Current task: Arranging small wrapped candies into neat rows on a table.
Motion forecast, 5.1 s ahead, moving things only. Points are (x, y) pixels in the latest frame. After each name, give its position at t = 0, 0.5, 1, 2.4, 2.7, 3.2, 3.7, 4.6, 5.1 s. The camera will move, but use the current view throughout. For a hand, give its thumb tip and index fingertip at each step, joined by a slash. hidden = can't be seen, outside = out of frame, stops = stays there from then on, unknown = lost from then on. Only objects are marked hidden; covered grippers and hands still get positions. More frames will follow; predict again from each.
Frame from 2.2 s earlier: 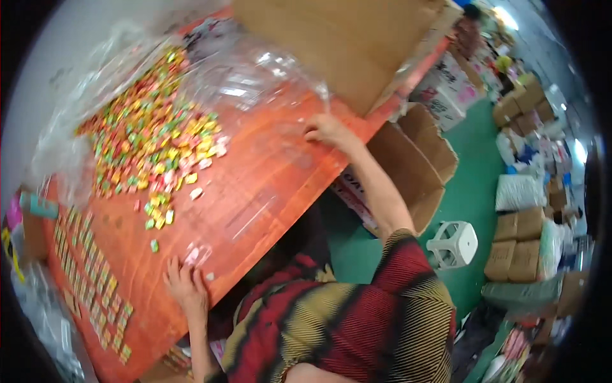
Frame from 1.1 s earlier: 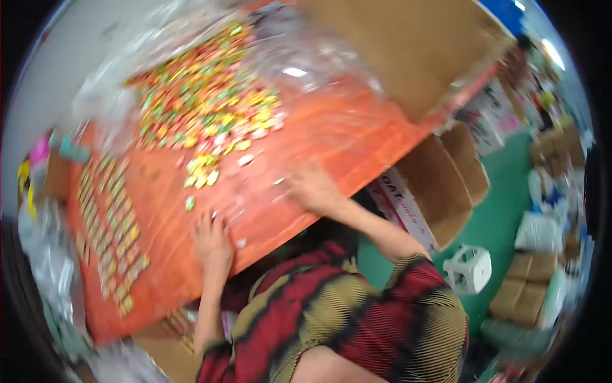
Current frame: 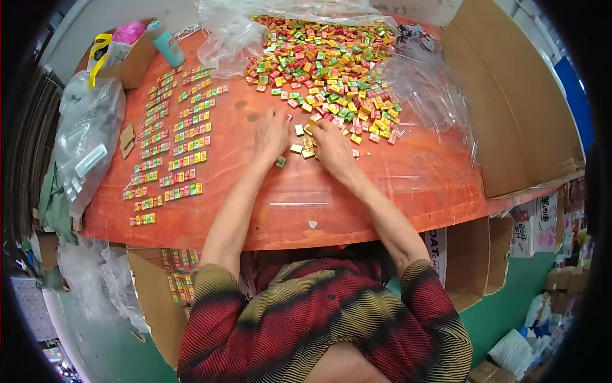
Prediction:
row of wrapped candies: hidden hidden hidden (316, 160) (324, 160) (325, 165) (324, 166) (330, 165) (330, 165)
left hand: (288, 123)/(286, 113) (291, 155)/(289, 143) (281, 156)/(271, 149) (312, 169)/(313, 154) (323, 170)/(322, 151) (321, 175)/(325, 158) (317, 175)/(322, 159) (319, 173)/(328, 158) (319, 173)/(328, 157)
right hand: (313, 140)/(309, 133) (324, 149)/(319, 140) (303, 137)/(303, 135) (324, 163)/(330, 157) (339, 165)/(341, 150) (345, 173)/(349, 165) (337, 166)/(338, 156) (361, 171)/(364, 159) (373, 166)/(376, 159)

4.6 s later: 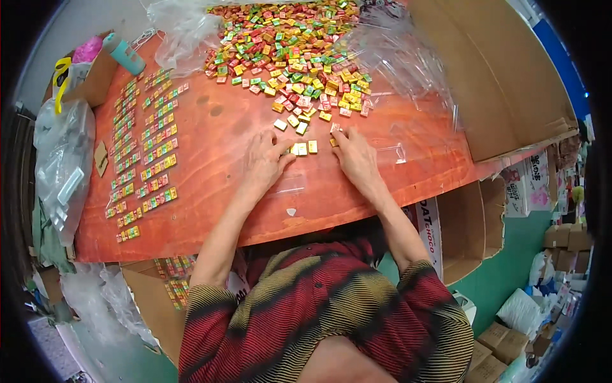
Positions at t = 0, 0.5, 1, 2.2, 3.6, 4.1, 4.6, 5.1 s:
clear plastic candy tray: (285, 184) (285, 184) (285, 184) (285, 184) (282, 172) (251, 181) (243, 184) (207, 196)
row of wrapped candies: (300, 148) (301, 148) (300, 149) (298, 152) (289, 173) (251, 181) (243, 183) (207, 196)
left hand: (291, 159)/(297, 141) (291, 158)/(298, 140) (291, 158)/(296, 141) (291, 161)/(297, 142) (296, 191)/(280, 164) (240, 211)/(223, 195) (283, 208)/(269, 176) (299, 200)/(295, 173)
right hand: (335, 149)/(336, 137) (346, 143)/(348, 135) (338, 120)/(338, 114) (311, 159)/(305, 144) (307, 200)/(302, 167) (325, 181)/(320, 167) (335, 199)/(332, 187) (368, 183)/(371, 167)

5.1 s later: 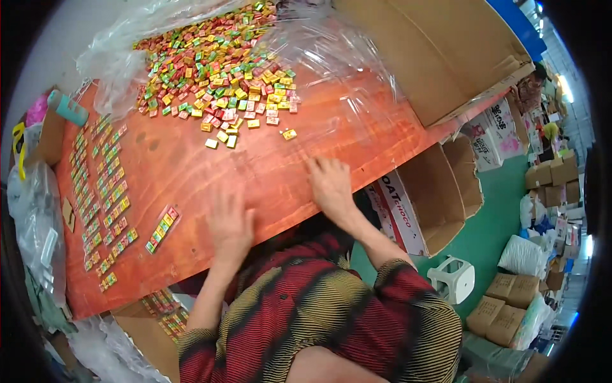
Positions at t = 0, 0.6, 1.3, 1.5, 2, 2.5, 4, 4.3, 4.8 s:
clear plastic candy tray: (163, 230) (163, 230) (154, 247) (141, 261) (126, 265) stops
clear plastic candy tray: (316, 131) (342, 137) (256, 178) (260, 177) (249, 191) (245, 205) (237, 221) stops
row of wrapped candies: (163, 230) (163, 230) (154, 247) (139, 264) (126, 265) stops
row of wrapped candies: hidden hidden hidden hidden hidden hidden (227, 165) (211, 173) (207, 160)
left hand: (250, 212)/(237, 188) (305, 200)/(295, 173) (199, 239)/(182, 222) (174, 253)/(162, 241) (209, 232)/(196, 214) (244, 214)/(230, 194) (227, 166)/(222, 160) (217, 177)/(212, 169) (210, 169)/(206, 158)
right hand: (316, 178)/(314, 161) (356, 153)/(355, 146) (289, 197)/(277, 186) (292, 194)/(280, 185) (288, 199)/(273, 193) (317, 137)/(312, 122) (235, 173)/(236, 162) (217, 149)/(219, 144) (229, 131)/(223, 126)

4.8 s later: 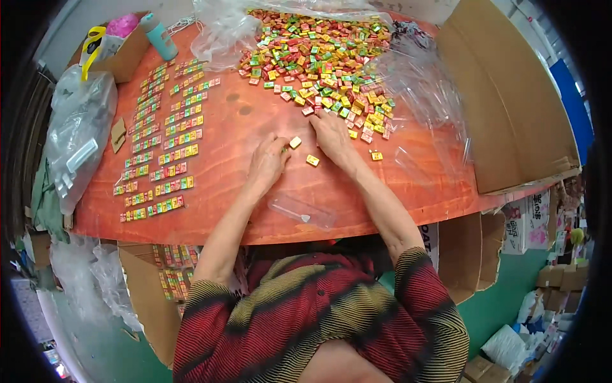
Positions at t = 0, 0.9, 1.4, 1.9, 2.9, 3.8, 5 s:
row of wrapped candies: (290, 146) (289, 147) (297, 147) (298, 151) (323, 160) (323, 163) (305, 165)
left hand: (289, 155)/(289, 143) (292, 158)/(290, 133) (306, 154)/(304, 134) (298, 156)/(300, 144) (315, 169)/(317, 152) (315, 172)/(320, 156) (300, 173)/(299, 160)
right hand: (318, 129)/(314, 121) (322, 134)/(314, 124) (317, 144)/(320, 137) (312, 169)/(315, 158) (339, 168)/(343, 157) (340, 174)/(337, 160) (314, 159)/(314, 154)

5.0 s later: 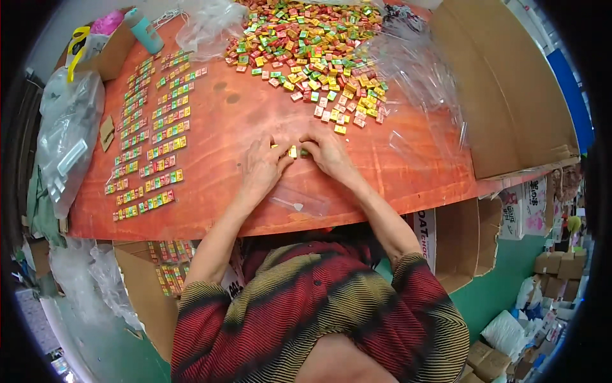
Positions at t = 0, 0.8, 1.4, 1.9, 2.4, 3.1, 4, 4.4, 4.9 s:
clear plastic candy tray: (298, 201) (298, 201) (298, 201) (298, 201) (294, 198) (292, 190) (297, 190) (294, 187) (301, 190)
row of wrapped candies: (296, 151) (298, 147) (306, 148) (299, 151) (293, 196) (290, 191) (296, 190) (292, 187) (299, 190)
left hand: (291, 160)/(291, 146) (290, 155)/(292, 138) (292, 158)/(291, 135) (292, 159)/(295, 140) (285, 205)/(285, 184) (274, 186)/(277, 169) (280, 181)/(279, 177) (279, 189)/(278, 174) (297, 209)/(293, 175)
right hand: (305, 145)/(305, 140) (312, 160)/(311, 135) (335, 156)/(329, 136) (311, 161)/(310, 143) (313, 213)/(311, 197) (322, 217)/(315, 197) (324, 212)/(317, 194) (325, 211)/(317, 193) (330, 211)/(322, 195)

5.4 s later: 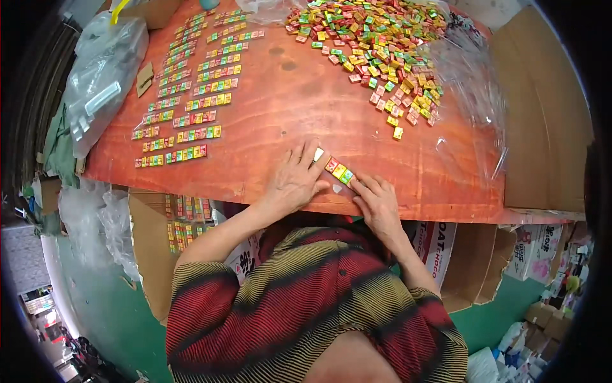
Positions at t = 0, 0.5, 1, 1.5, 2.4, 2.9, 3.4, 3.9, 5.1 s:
clear plastic candy tray: (337, 169) (303, 132) (267, 69) (265, 69) (265, 69) (265, 69) (265, 69) (256, 69) (271, 60)
row of wrapped candies: (337, 169) (303, 131) (273, 67) (265, 69) (265, 69) (265, 69) (265, 69) (248, 73) (271, 60)
pile of wrapped candies: (373, 43) (373, 43) (373, 43) (373, 43) (366, 60) (375, 54) (367, 35) (368, 40) (386, 50)
left hand: (329, 191)/(327, 154) (326, 163)/(324, 131) (275, 78)/(268, 63) (335, 83)/(327, 62) outside (362, 15)/(355, 13) (337, 72)/(335, 52) (281, 75)/(272, 60) (377, 170)/(386, 146)
right hand: (358, 201)/(355, 182) (338, 167)/(332, 141) (350, 178)/(352, 159) (369, 112)/(378, 96) (405, 11)/(416, 7) (365, 14)/(362, 8) (370, 46)/(359, 35) (299, 66)/(300, 61) (461, 159)/(468, 153)

